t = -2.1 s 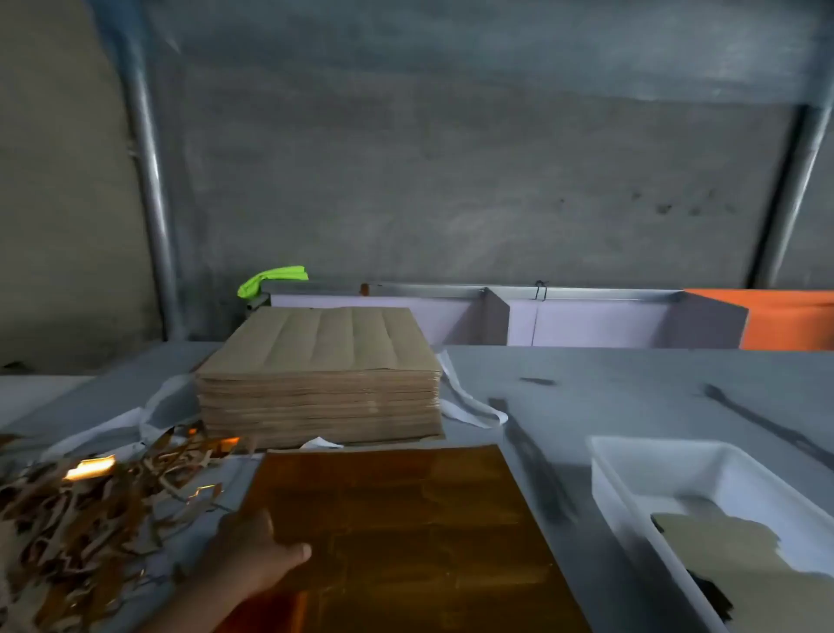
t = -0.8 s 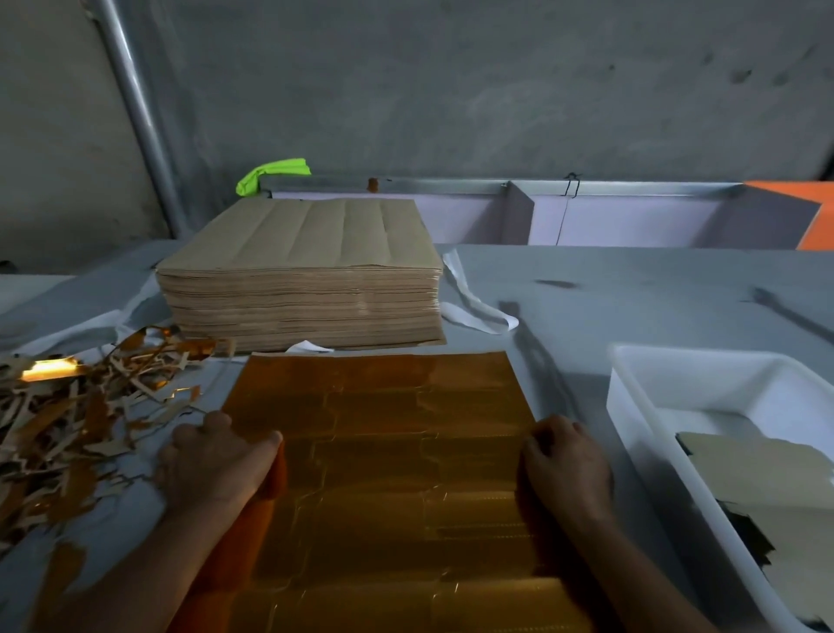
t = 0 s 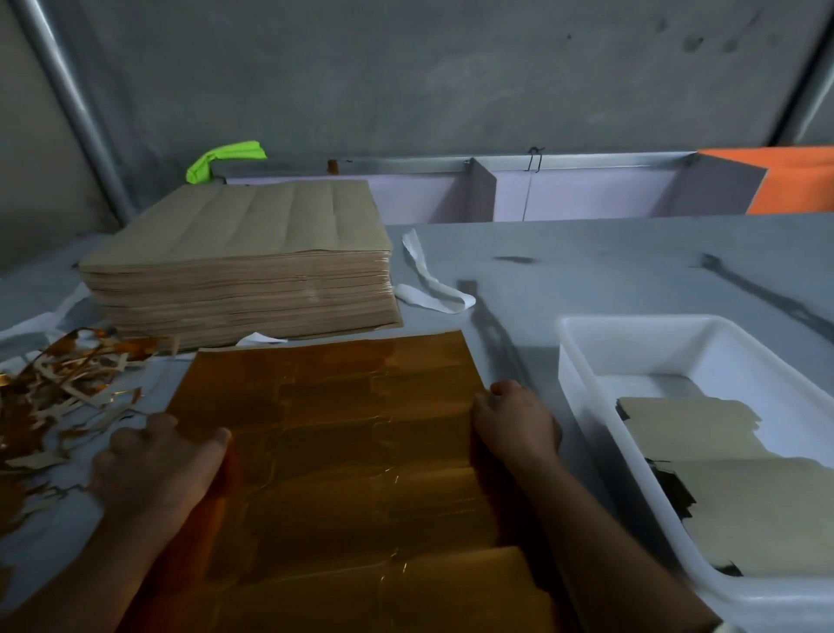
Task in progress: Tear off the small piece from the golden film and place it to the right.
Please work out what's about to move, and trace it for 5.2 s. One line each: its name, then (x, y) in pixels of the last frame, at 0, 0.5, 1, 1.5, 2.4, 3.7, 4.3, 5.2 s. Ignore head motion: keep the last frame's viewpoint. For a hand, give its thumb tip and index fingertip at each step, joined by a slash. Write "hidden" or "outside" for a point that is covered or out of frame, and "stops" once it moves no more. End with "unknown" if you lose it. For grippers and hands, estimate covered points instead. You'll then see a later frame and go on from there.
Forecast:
large golden film sheet: (339, 476) (333, 479) (335, 473) (328, 462) (320, 457) (325, 452) (335, 449) (332, 445)
left hand: (226, 429)/(163, 425) (227, 431)/(166, 424) (227, 428)/(168, 420) (363, 367)/(328, 338) (425, 393)/(377, 347) (424, 389)/(376, 346) (479, 346)/(454, 355) (494, 366)/(449, 366)
right hand: (484, 389)/(490, 396) (485, 390)/(492, 396) (479, 372)/(484, 376) (473, 364)/(486, 354) (458, 364)/(474, 348) (464, 365)/(476, 343) (518, 370)/(504, 348) (514, 371)/(500, 349)

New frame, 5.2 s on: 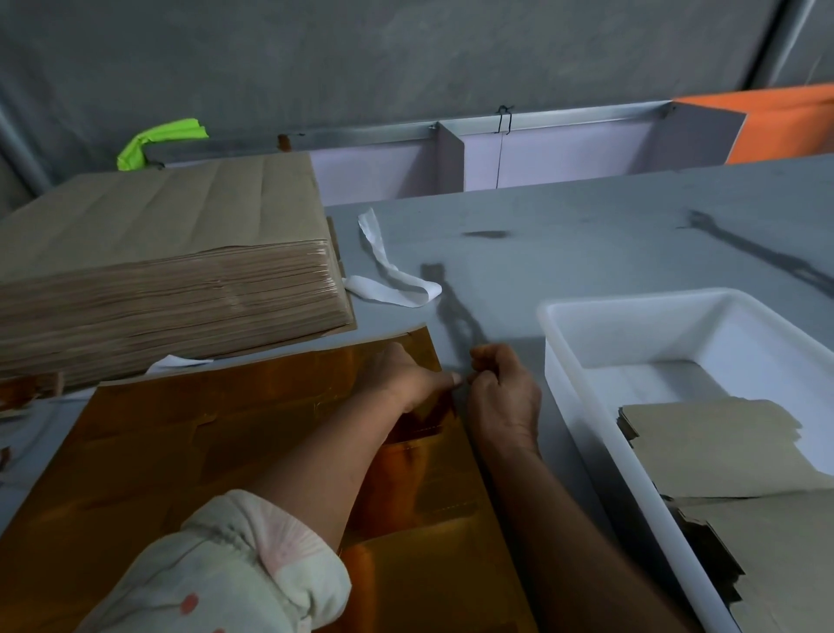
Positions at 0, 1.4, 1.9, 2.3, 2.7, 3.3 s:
large golden film sheet: (267, 496) (268, 493) (271, 499) (269, 501) (268, 506) (257, 546)
left hand: (464, 372)/(413, 373) (410, 370)/(412, 373) (403, 363)/(403, 371) (386, 360)/(390, 363) (378, 362)/(381, 362) (409, 368)/(394, 377)
right hand: (488, 377)/(470, 352) (450, 363)/(434, 368) (439, 364)/(421, 382) (431, 361)/(420, 405) (415, 383)/(411, 413) (427, 441)/(424, 461)

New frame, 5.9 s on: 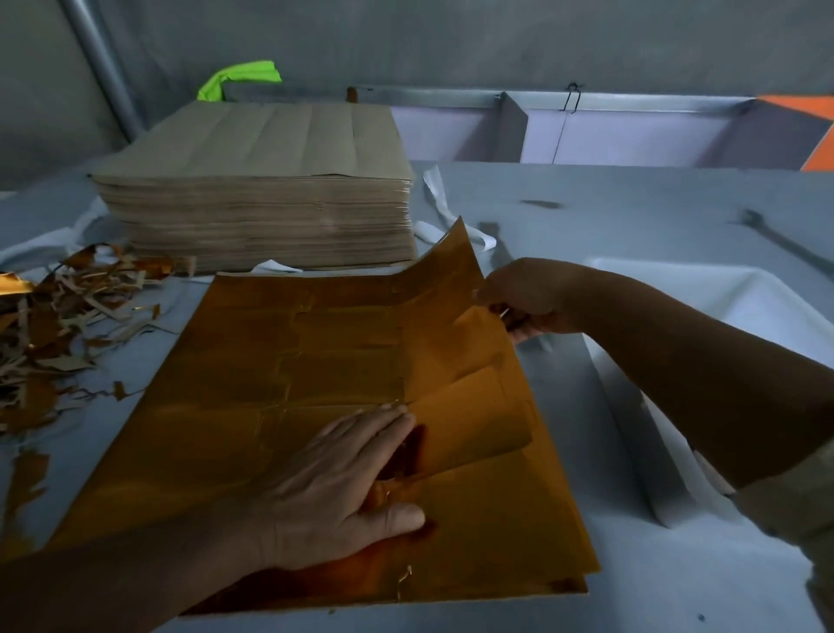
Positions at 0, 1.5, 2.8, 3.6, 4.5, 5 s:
large golden film sheet: (332, 411) (338, 386) (343, 383) stops
small golden film piece: hidden (433, 253) (440, 257) (442, 254) (460, 234) (471, 226)
left hand: (425, 507)/(425, 404) (422, 314)/(379, 272) stops
right hand: (472, 299)/(473, 309) (456, 279)/(460, 286) (472, 280)/(465, 272) (463, 250)/(462, 264) (493, 255)/(486, 260) (504, 254)/(494, 254)

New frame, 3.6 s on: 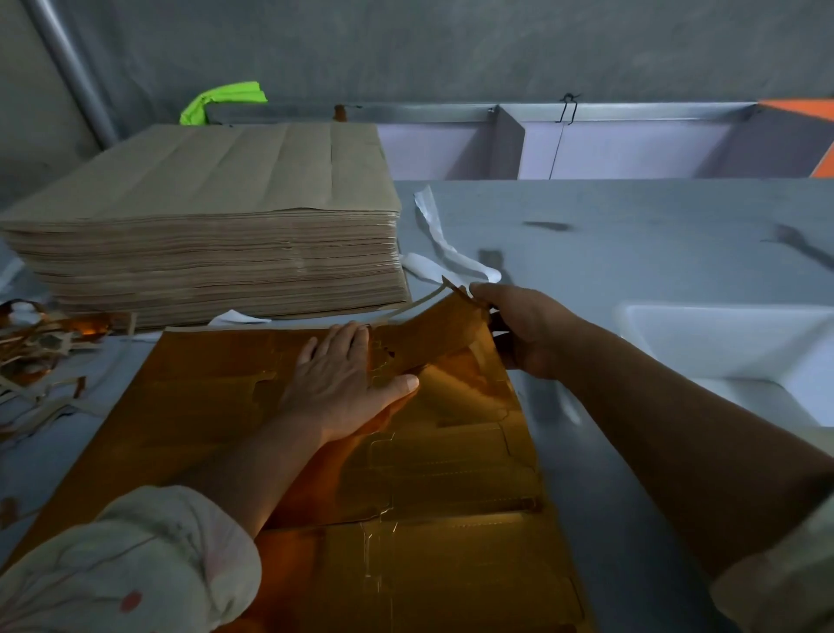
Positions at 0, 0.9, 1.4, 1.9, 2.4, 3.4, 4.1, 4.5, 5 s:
large golden film sheet: (313, 470) (314, 472) (315, 466) (314, 463) (312, 461) (308, 460) (316, 450) (311, 448) (308, 454)
small golden film piece: (437, 330) (463, 295) (477, 282) (515, 271) (525, 298) (533, 305) stops
right hand: (463, 295)/(463, 311) (501, 298)/(493, 304) (514, 296)/(502, 297) (539, 293)/(540, 281) (528, 319)/(556, 312) (471, 314)/(476, 310) (452, 312)/(453, 328) (445, 341)/(452, 352) (461, 317)/(471, 336)

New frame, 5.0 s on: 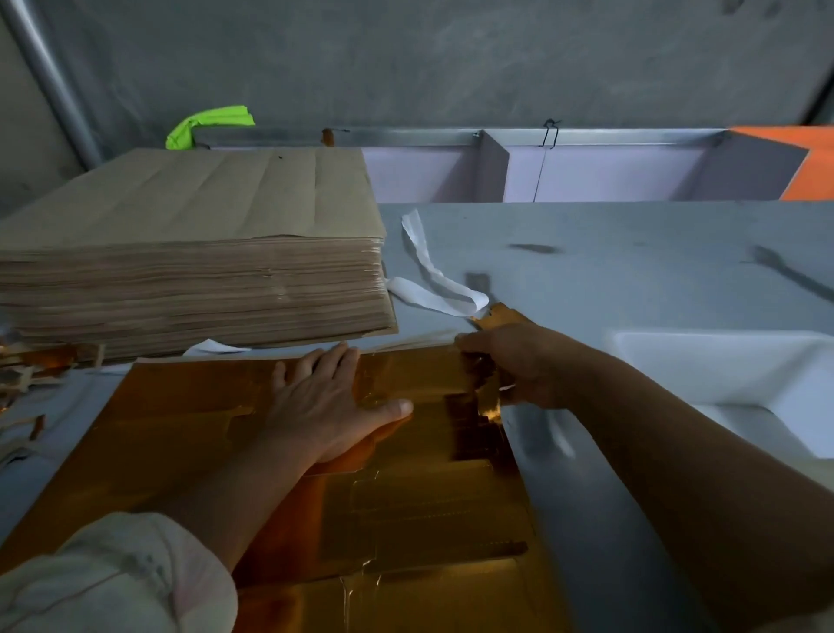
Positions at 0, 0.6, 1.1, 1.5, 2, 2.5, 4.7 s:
large golden film sheet: (287, 496) (280, 508) (279, 534) (281, 539) (290, 539) (284, 574) (281, 607)
narrow golden edge strip: (489, 398) (480, 400) (485, 405) (509, 423) (546, 433) (516, 433) (539, 517)
left hand: (409, 404)/(355, 340) (513, 501)/(449, 384) (521, 524)/(466, 401) (520, 525)/(465, 405) (524, 529)/(466, 403) outside/(506, 458) outside/(516, 476)
right hand: (449, 346)/(459, 366) (459, 379)/(462, 385) (480, 405)/(478, 418) (496, 402)/(494, 399) (510, 370)/(505, 376) (484, 391)/(477, 405) (567, 571)/(506, 568)

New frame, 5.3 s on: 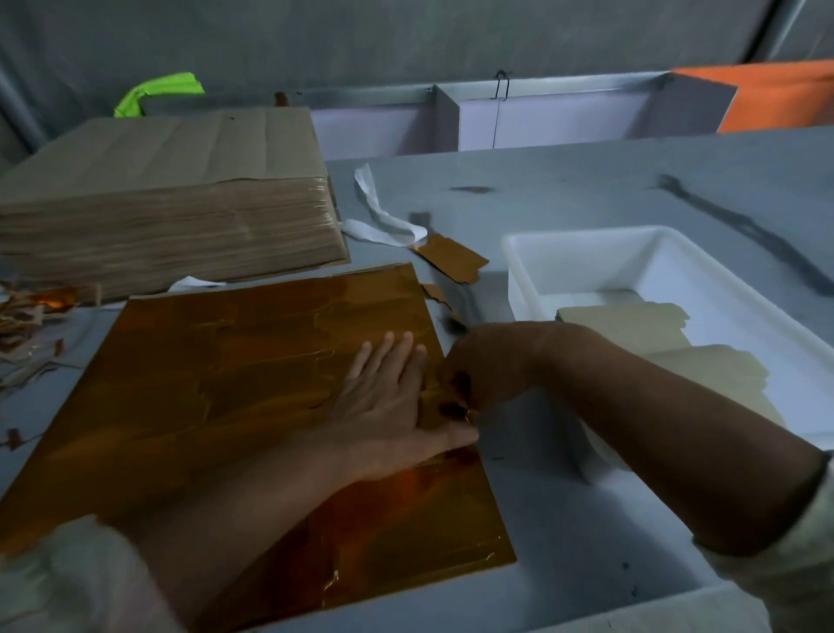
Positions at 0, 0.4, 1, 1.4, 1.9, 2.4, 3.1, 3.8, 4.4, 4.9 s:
large golden film sheet: (267, 424) (264, 422) (265, 423) (267, 417) (262, 411) (267, 388) (271, 382) (271, 368) stops
narrow golden edge strip: (460, 365) (476, 359) (483, 355) (502, 373) (504, 369) (504, 369) hidden hidden hidden hidden
left hand: (478, 433)/(427, 335) (500, 552)/(464, 398) (497, 556)/(471, 402) (496, 543)/(476, 395) (461, 463)/(425, 361) (335, 309)/(293, 279) (331, 316)/(293, 283) (318, 275)/(308, 261) (304, 270)/(309, 270) (278, 259)/(285, 262)
right hand: (468, 401)/(465, 403) (457, 408)/(476, 407) (457, 385)/(468, 392) (447, 418)/(482, 426) (434, 367)/(450, 376) (427, 310)/(435, 311) (405, 309)/(418, 308) (404, 306)/(420, 299) (409, 301)/(418, 301) (414, 284)/(418, 270)

